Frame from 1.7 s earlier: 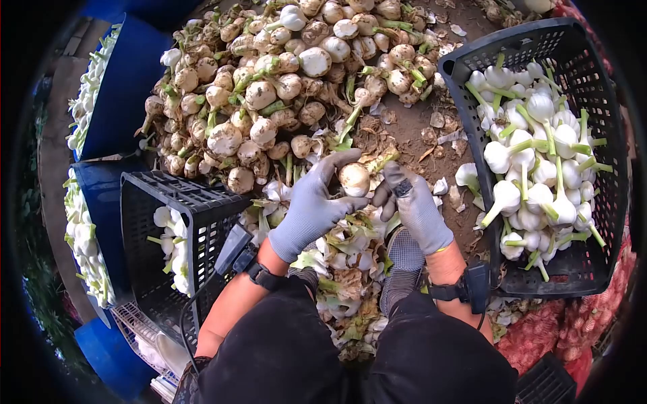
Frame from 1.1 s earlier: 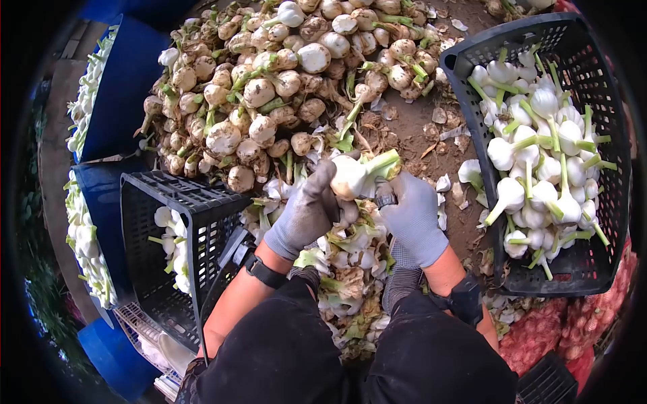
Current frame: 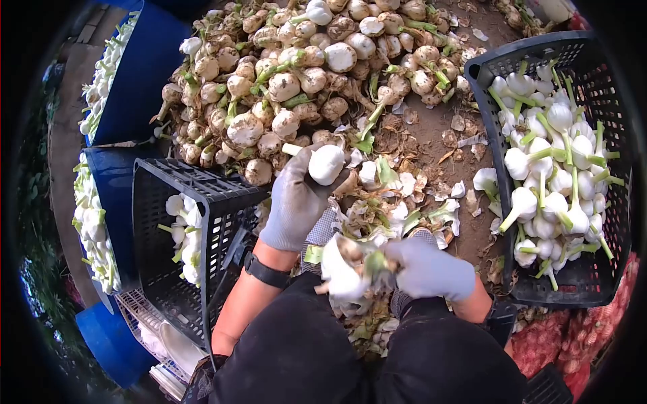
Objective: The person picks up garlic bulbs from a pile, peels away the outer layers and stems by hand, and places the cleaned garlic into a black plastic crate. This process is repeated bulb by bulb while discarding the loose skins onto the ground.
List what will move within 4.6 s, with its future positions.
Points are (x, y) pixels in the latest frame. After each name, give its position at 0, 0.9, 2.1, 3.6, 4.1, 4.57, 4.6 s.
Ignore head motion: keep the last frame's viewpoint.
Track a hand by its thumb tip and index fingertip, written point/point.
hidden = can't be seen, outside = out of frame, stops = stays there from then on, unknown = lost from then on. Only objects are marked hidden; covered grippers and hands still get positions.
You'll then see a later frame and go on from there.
garlic bulb: hidden (361, 191) (349, 186) (350, 180) (347, 183) (309, 159) (319, 163)
left hand: (301, 149)/(322, 143) (372, 219)/(364, 160) (361, 208)/(353, 166) (355, 178)/(353, 165) (368, 192)/(369, 176) (279, 160)/(303, 135) (285, 163)/(312, 137)
right hand: (392, 279)/(383, 274) (388, 197)/(384, 189) (377, 194)/(369, 186) (382, 192)/(377, 180) (385, 185)/(384, 167) (419, 182)/(418, 151) (397, 186)/(396, 140)

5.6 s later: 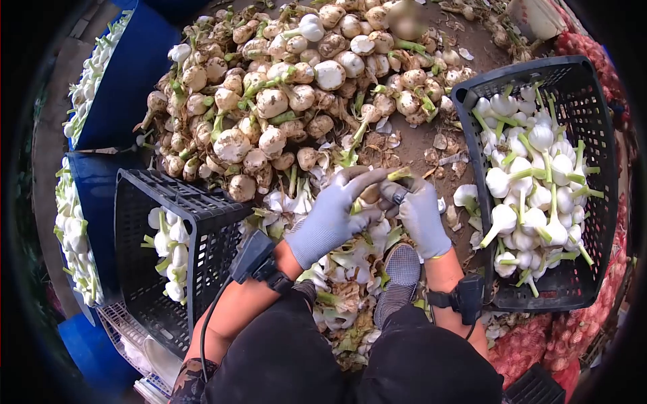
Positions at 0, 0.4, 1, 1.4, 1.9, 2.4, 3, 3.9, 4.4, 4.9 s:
garlic bulb: (371, 191) (352, 204) (350, 202) (347, 196) (359, 196) (386, 184) (504, 221) stops
garlic bulb: hidden hidden hidden hidden hidden hidden (405, 100) (343, 188) (338, 191) (292, 227)
left hand: (376, 214)/(378, 173) (367, 223)/(358, 181) (358, 213)/(351, 185) (358, 202)/(347, 169) (382, 210)/(366, 169) (430, 189)/(423, 179) (373, 123)/(373, 118) (346, 194)/(346, 167) (330, 190)/(326, 180) (268, 190)/(307, 198)
right hand: (387, 183)/(380, 180) (364, 211)/(363, 197) (366, 201)/(362, 211) (365, 203)/(357, 190) (368, 206)/(368, 205) (409, 218)/(404, 216) (393, 112)/(419, 85) (374, 204)/(363, 199) (368, 211)/(358, 201) (381, 224)/(383, 215)

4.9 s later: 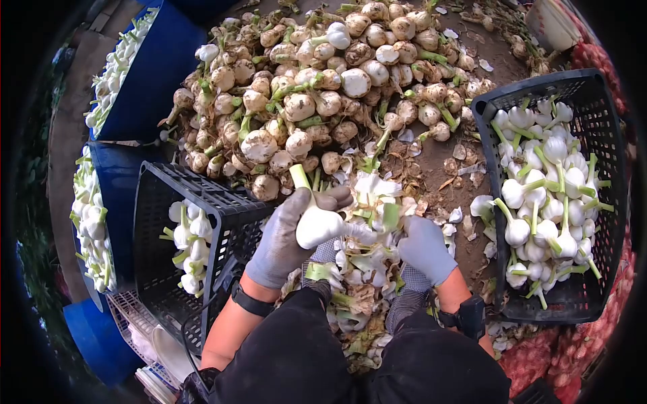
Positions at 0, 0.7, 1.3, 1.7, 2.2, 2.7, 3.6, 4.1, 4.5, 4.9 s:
long-stemmed garlic bulb: (392, 121) (396, 115) (357, 180) (350, 182) (354, 186) (351, 186) (362, 185) (364, 206) (417, 176) hidden
left hand: (297, 190)/(333, 199) (122, 223)/(102, 191) (363, 198)/(356, 161) (354, 198)/(350, 162) (336, 178)/(363, 163) (358, 199)/(360, 167) (369, 195)/(360, 168) (379, 220)/(373, 184) (443, 214)/(432, 151) (401, 147)/(397, 128)
right hand: (400, 229)/(402, 221) (394, 132)/(381, 115) (375, 176)/(369, 178) (374, 182)/(363, 190) (380, 193)/(383, 178) (419, 177)/(415, 154) (383, 214)/(383, 193) (425, 179)/(423, 160) (397, 196)/(402, 183) (430, 145)/(430, 142)

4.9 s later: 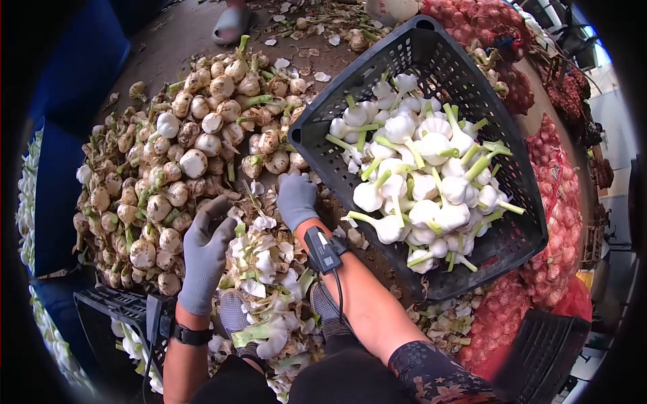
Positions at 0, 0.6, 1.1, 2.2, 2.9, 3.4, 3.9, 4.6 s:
garlic bulb: hidden (273, 157) (237, 250) (216, 294) (180, 281) hidden hidden hidden
garlic bulb: hidden hidden hidden (241, 208) (241, 208) (259, 190) (209, 292) (194, 288)
left hand: (228, 218)/(225, 199) (237, 246)/(234, 232) (253, 262)/(228, 231) (235, 302)/(202, 267) (155, 276)/(175, 260) (158, 316)/(138, 288) (238, 300)/(217, 265) (175, 282)/(209, 258)
right hand: (282, 185)/(282, 182) (268, 169)/(267, 162) (247, 236)/(246, 232) (243, 298)/(234, 279) (284, 371)/(262, 380) (261, 197)/(260, 178) (246, 279)/(235, 275) (229, 288)/(220, 277)

